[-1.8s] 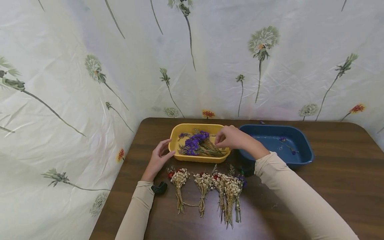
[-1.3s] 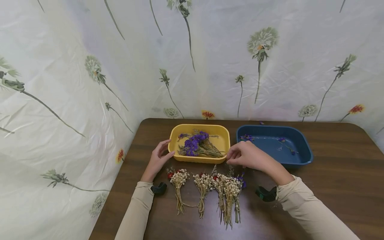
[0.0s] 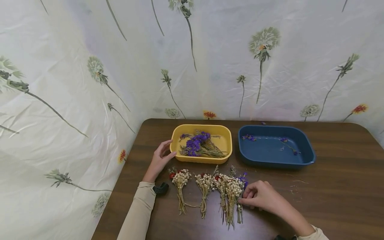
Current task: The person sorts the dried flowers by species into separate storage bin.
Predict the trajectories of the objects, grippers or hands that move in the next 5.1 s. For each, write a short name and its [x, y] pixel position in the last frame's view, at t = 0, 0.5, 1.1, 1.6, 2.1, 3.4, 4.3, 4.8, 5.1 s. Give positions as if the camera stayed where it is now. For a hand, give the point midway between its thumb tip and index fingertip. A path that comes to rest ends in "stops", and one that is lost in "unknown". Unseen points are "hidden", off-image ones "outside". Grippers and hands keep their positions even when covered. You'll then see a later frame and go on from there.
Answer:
purple dried flower bunch: [241, 194] [243, 192] [243, 187] [247, 181] [248, 172] [221, 143] [206, 141] stops
right hand: [247, 198] [249, 197] [251, 190] [254, 184] [255, 176] [231, 145] [218, 145] stops

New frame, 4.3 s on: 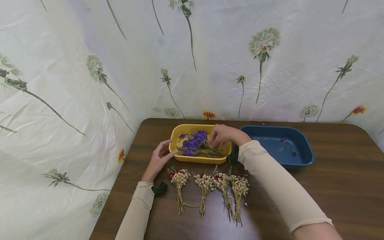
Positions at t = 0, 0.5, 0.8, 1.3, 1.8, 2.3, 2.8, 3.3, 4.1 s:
left hand: [182, 145] [182, 145] [182, 145] [176, 145] [177, 166] [188, 188] [188, 187] [185, 187] [184, 187]
right hand: [218, 145] [218, 147] [218, 146] [236, 135] [296, 134] [309, 150] stops

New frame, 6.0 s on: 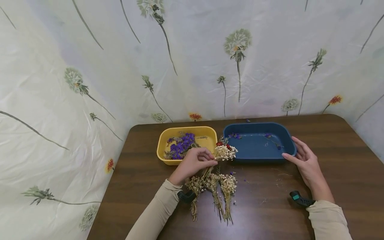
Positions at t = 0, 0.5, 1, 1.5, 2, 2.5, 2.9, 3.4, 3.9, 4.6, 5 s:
white and red dried flower bunch: [218, 157] [234, 145] [243, 139] [250, 143] [252, 147] stops
left hand: [222, 160] [237, 148] [246, 141] [252, 142] [251, 145] [246, 137] [228, 137] [214, 149] [203, 167] [201, 192] [197, 190]

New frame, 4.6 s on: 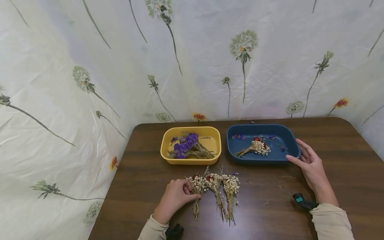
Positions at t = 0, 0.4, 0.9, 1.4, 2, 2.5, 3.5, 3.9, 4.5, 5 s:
white and red dried flower bunch: [197, 191] [195, 189] [196, 187] [196, 185] [201, 176] [211, 167] [237, 142] [248, 140] [253, 142] [258, 147]
left hand: [203, 191] [200, 190] [199, 189] [200, 187] [205, 178] [215, 168] [239, 145] [249, 141] [255, 142] [258, 148]

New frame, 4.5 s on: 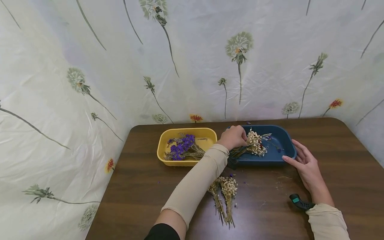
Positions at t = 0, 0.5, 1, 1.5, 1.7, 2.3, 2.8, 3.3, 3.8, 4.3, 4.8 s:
white and red dried flower bunch: [250, 143] [255, 148] [258, 150] stops
white and red dried flower bunch: [215, 194] [215, 194] [215, 194] [215, 194] [215, 194] [215, 194] [215, 194] [215, 193] [210, 188] [209, 185] [210, 176]
white dried flower bunch: [229, 195] [229, 195] [229, 195] [229, 195] [229, 195] [229, 195] [229, 195] [229, 195] [223, 195] [221, 198] [226, 202]
left hand: [252, 143] [254, 149] [257, 150] [241, 141] [233, 147] [221, 166] [217, 184] [218, 194] [215, 192] [214, 188] [216, 181]

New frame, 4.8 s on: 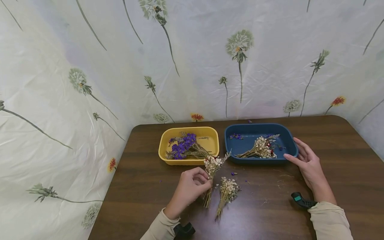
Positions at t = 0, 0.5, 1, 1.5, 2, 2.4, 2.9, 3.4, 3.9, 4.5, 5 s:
white and red dried flower bunch: [211, 175] [216, 174] [221, 159] [231, 146] [241, 140] [246, 137] [254, 142] [258, 145] stops
left hand: [217, 179] [220, 178] [224, 163] [233, 149] [243, 144] [248, 140] [254, 144] [255, 149] [253, 146] [241, 150] [233, 166]

